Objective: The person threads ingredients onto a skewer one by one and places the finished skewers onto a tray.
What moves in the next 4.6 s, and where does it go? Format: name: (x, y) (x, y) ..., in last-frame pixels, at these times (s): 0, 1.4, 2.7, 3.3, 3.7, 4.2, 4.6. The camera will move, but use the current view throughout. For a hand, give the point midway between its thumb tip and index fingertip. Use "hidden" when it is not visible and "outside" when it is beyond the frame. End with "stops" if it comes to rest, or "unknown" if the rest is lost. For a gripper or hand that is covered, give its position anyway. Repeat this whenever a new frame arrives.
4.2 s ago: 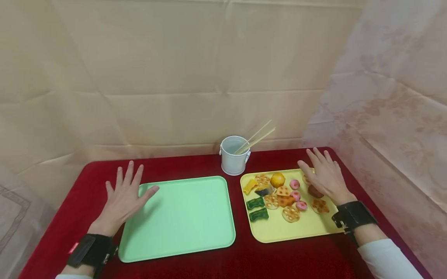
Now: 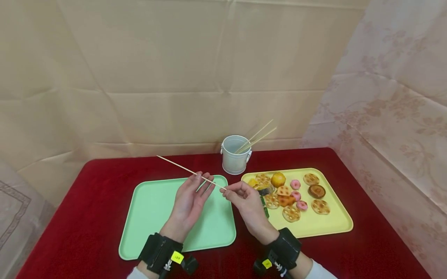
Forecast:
wooden skewer: (193, 173) (186, 179) (183, 182) (194, 182) (201, 189) (207, 199) (207, 199)
green toy vegetable piece: (266, 212) (266, 212) (251, 193) (245, 176) (244, 170) (241, 167) (238, 168)
left hand: (201, 173) (188, 180) (186, 184) (192, 189) (198, 195) (204, 204) (204, 203)
right hand: (226, 190) (262, 203) (258, 192) (252, 176) (251, 170) (250, 168) (247, 170)

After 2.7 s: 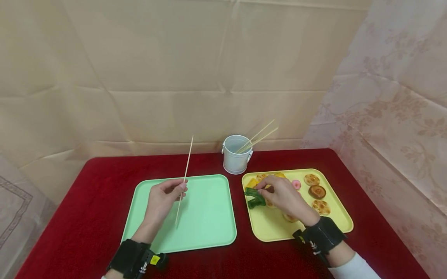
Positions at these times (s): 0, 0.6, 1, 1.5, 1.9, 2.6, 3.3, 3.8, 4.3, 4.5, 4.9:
wooden skewer: (184, 181) (195, 181) (202, 188) (208, 198) (208, 198) (209, 198) (212, 197) (212, 197) (214, 197) stops
green toy vegetable piece: (253, 193) (247, 176) (246, 170) (243, 167) (240, 168) (237, 168) (233, 172) (232, 173) (226, 177) (221, 182) (216, 188)
left hand: (187, 183) (193, 188) (199, 194) (205, 203) (205, 203) (208, 203) (210, 202) (210, 202) (214, 203) (216, 201) (217, 199)
right hand: (259, 192) (253, 176) (252, 170) (251, 168) (248, 170) (245, 170) (241, 174) (240, 173) (234, 177) (230, 181) (225, 186)

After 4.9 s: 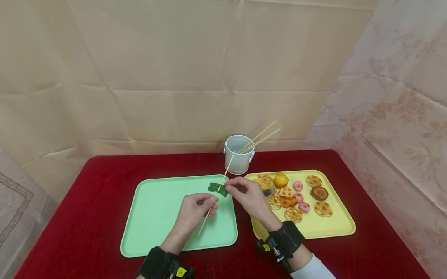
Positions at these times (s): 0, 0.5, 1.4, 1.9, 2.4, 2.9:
green toy vegetable piece: (218, 189) (216, 192) (210, 195) stops
green toy vegetable piece: (257, 203) (257, 203) (257, 203) (257, 203) (255, 198) (251, 184)
left hand: (218, 199) (217, 199) (211, 204) stops
right hand: (226, 187) (227, 186) (259, 195) (258, 198) (258, 196) (255, 182)

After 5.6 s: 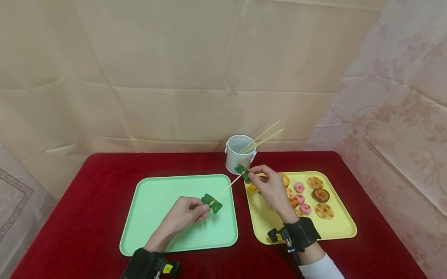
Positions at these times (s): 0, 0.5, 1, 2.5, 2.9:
green toy vegetable piece: (243, 173) (238, 175) (230, 182) (220, 190) (215, 189)
left hand: (210, 211) (209, 205) (209, 203) (209, 205) (205, 204)
right hand: (250, 174) (245, 177) (237, 183) (243, 182) (261, 178)

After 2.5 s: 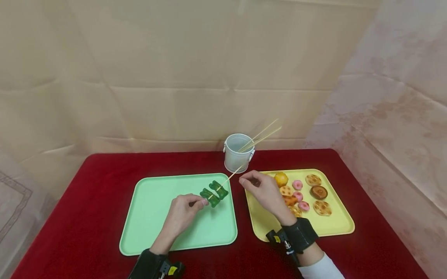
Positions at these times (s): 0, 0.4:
right hand: (242, 181) (260, 177)

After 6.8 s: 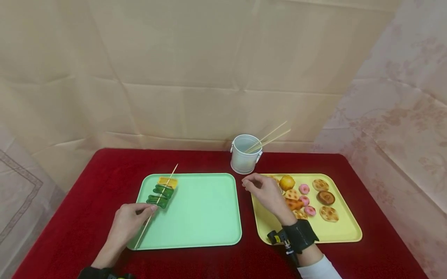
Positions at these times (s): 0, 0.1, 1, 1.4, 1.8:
wooden skewer: (156, 205) (151, 207) (147, 208) stops
green toy vegetable piece: (157, 201) (152, 202) (147, 204) stops
green toy vegetable piece: (163, 191) (158, 192) (151, 194) stops
yellow toy food piece: (168, 182) (162, 184) (153, 185) (157, 185) (157, 185)
left hand: (157, 208) (151, 209) (145, 212) (163, 191) (200, 180)
right hand: (244, 182) (244, 183) (245, 182) (246, 181) (263, 164)

